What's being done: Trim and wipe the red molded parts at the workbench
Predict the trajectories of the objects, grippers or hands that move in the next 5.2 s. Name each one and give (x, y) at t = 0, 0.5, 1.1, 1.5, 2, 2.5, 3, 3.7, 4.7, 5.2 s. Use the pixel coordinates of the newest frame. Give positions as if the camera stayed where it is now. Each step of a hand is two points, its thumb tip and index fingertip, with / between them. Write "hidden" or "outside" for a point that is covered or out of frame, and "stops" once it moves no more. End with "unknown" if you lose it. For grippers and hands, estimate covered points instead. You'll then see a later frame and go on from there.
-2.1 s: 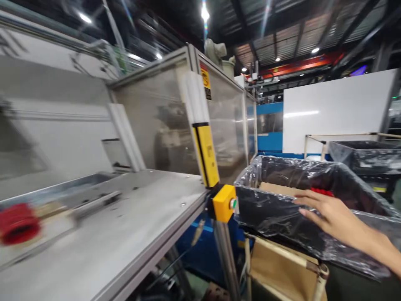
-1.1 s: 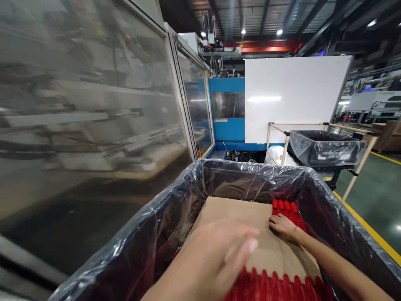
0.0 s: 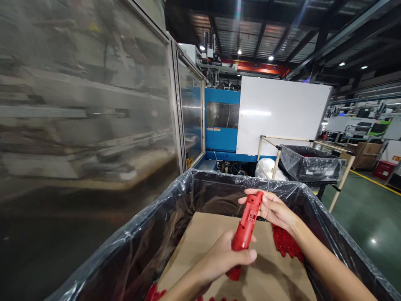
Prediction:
red molded plastic housing: (245, 234) (222, 213) (220, 223) (230, 234) (235, 238) (220, 219) (220, 223) (225, 227) (224, 226) (218, 220)
red molded plastic housing: (280, 241) (269, 228) (258, 215) (260, 216) (251, 229) (233, 208) (234, 213) (240, 222) (238, 220) (231, 211)
red molded plastic housing: (288, 243) (288, 243) (288, 243) (288, 243) (288, 243) (283, 226) (277, 225) (262, 226) hidden hidden
red molded plastic housing: (296, 247) (296, 247) (296, 247) (296, 247) (296, 247) (296, 247) (296, 247) (296, 247) (296, 247) (290, 229)
left hand: (259, 253)/(253, 240) (242, 216)/(234, 207) (238, 225)/(234, 212) (244, 244)/(246, 220) (256, 248)/(256, 236) (242, 214)/(238, 203) (243, 217)/(239, 208) (244, 225)/(246, 221) (243, 222)/(246, 217) (233, 212)/(238, 208)

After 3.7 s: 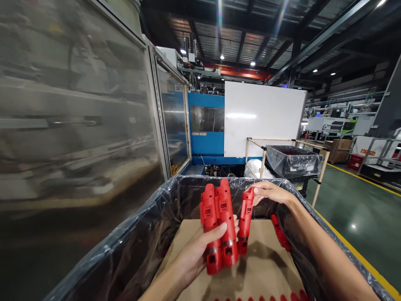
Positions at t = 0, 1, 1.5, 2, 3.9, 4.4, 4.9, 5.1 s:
red molded plastic housing: (211, 228) (209, 227) (204, 222) (202, 221) (160, 204) (158, 205) (156, 206) (144, 205)
red molded plastic housing: (227, 222) (225, 221) (219, 213) (217, 213) (185, 188) (180, 190) (177, 193) (163, 192)
red molded plastic housing: (280, 233) (280, 233) (279, 225) (279, 220) hidden hidden hidden hidden
left hand: (228, 223)/(231, 219) (226, 219)/(231, 215) (218, 213)/(223, 209) (217, 212)/(221, 207) (176, 190)/(183, 184) (174, 191)/(179, 186) (172, 194)/(178, 189) (160, 192)/(167, 185)
right hand: (253, 190)/(245, 196) (256, 218)/(258, 215) (274, 248)/(276, 245) (261, 234)/(262, 227) unknown

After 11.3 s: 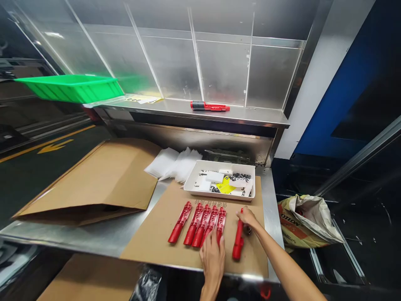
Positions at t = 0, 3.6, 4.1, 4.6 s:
red molded plastic housing: (239, 237) (231, 232) stops

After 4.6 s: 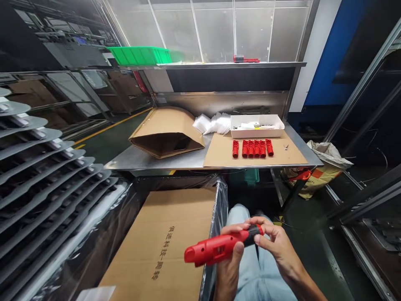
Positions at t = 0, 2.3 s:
red housing with black band: (222, 245) (217, 201)
right hand: (255, 236)/(247, 237) (279, 144)/(282, 145)

